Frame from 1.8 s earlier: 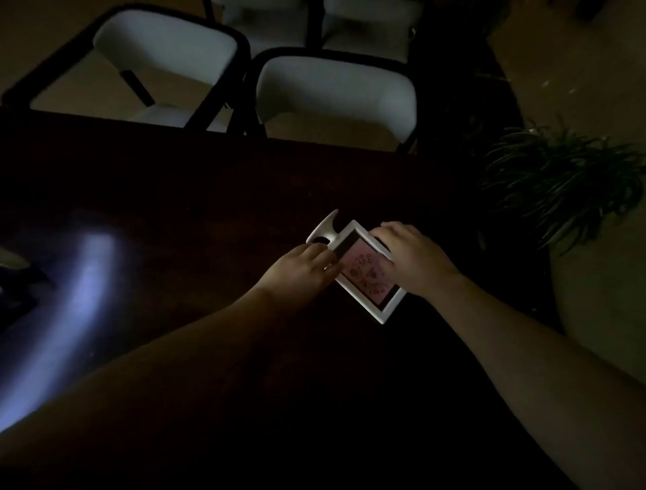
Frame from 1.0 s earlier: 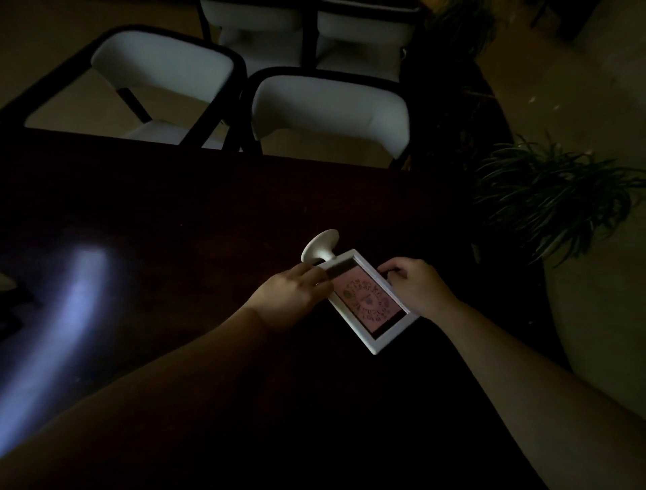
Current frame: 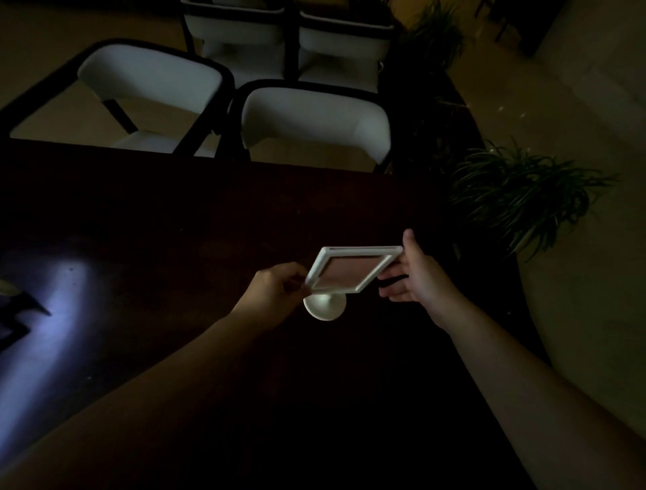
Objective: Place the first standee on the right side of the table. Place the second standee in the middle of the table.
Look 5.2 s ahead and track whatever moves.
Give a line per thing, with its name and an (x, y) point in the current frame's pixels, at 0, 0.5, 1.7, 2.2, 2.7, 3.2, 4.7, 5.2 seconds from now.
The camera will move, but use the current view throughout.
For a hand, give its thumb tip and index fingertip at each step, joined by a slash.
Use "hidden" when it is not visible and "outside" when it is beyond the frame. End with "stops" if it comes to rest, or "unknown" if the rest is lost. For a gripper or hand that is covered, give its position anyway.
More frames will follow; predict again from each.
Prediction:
white standee with pink card: (345, 275) (340, 276) (345, 277) (346, 280) (365, 284) (366, 283) (414, 322) (414, 322)
left hand: (309, 290)/(311, 280) (295, 311)/(288, 286) (327, 346)/(316, 297) (337, 352)/(327, 297) (345, 362)/(340, 311) (344, 355)/(339, 304) (260, 379)/(236, 325) outside
right hand: (404, 232)/(379, 258) (371, 311)/(365, 309) (372, 311)/(369, 295) (360, 264)/(359, 244) (396, 265)/(383, 251) (342, 348)/(359, 314) (336, 372)/(340, 331) (51, 371)/(71, 311)

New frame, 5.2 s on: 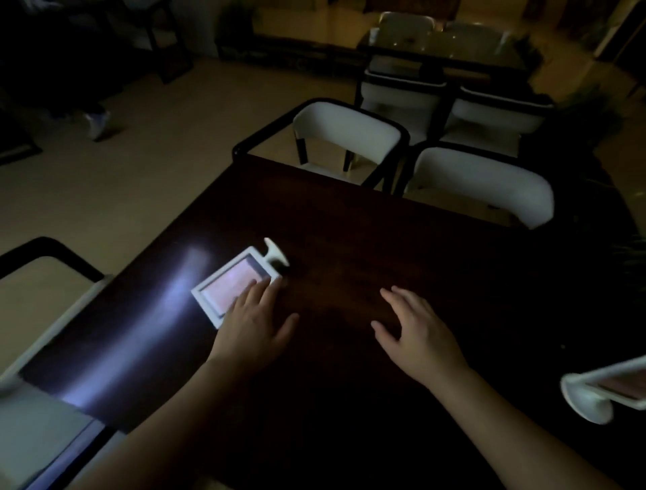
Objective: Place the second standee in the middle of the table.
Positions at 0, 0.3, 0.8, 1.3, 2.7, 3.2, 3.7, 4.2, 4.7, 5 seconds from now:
white standee with green and pink card: (234, 284) (244, 279) (249, 287) (250, 293) (300, 290) (309, 293) (317, 293) (380, 321) (461, 344) (494, 342)
left hand: (295, 316)/(278, 277) (222, 291)/(210, 250) (226, 283)/(222, 255) (224, 266)/(225, 271) (238, 247)/(252, 276) (254, 343)/(268, 304) (271, 353)/(287, 315) (348, 390)/(360, 344) (434, 418)/(449, 370) (469, 417)/(484, 370)
right hand: (373, 322)/(381, 287) (280, 299)/(290, 263) (258, 297)/(249, 280) (260, 295)/(254, 286) (300, 305)/(308, 291) (262, 340)/(285, 316) (263, 343)/(295, 320) (339, 373)/(367, 351) (432, 397)/(455, 377) (468, 395)/(489, 379)

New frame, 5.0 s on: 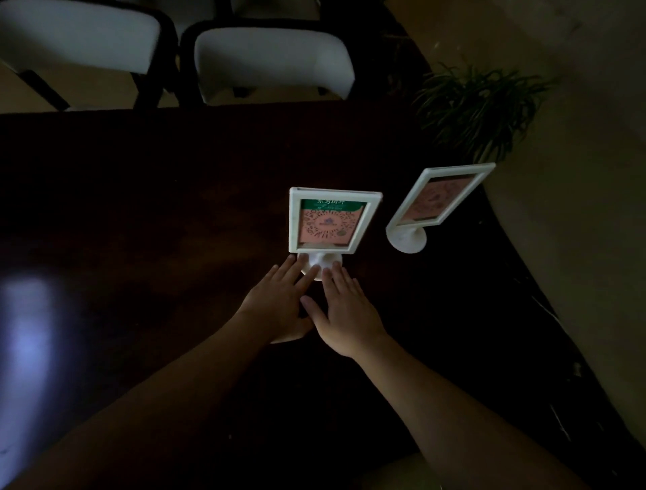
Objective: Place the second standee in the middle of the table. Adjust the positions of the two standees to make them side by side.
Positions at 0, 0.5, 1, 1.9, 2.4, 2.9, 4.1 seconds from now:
white standee with pink card: (436, 200) (436, 200) (436, 200) (415, 208) (414, 209) (416, 208) (409, 204)
white standee with green and pink card: (330, 225) (359, 205) (366, 202) (378, 201) (379, 202) stops
left hand: (317, 312)/(318, 261) (344, 291)/(345, 241) (352, 289)/(349, 239) (366, 175)/(365, 116) (368, 167)/(371, 159) (364, 171)/(368, 166) (366, 176)/(370, 168)
right hand: (303, 296)/(326, 266) (333, 271)/(352, 247) (342, 271)/(359, 245) (435, 184)/(432, 155) (411, 173)/(398, 163) (407, 177)/(396, 160) (454, 180)/(442, 170)

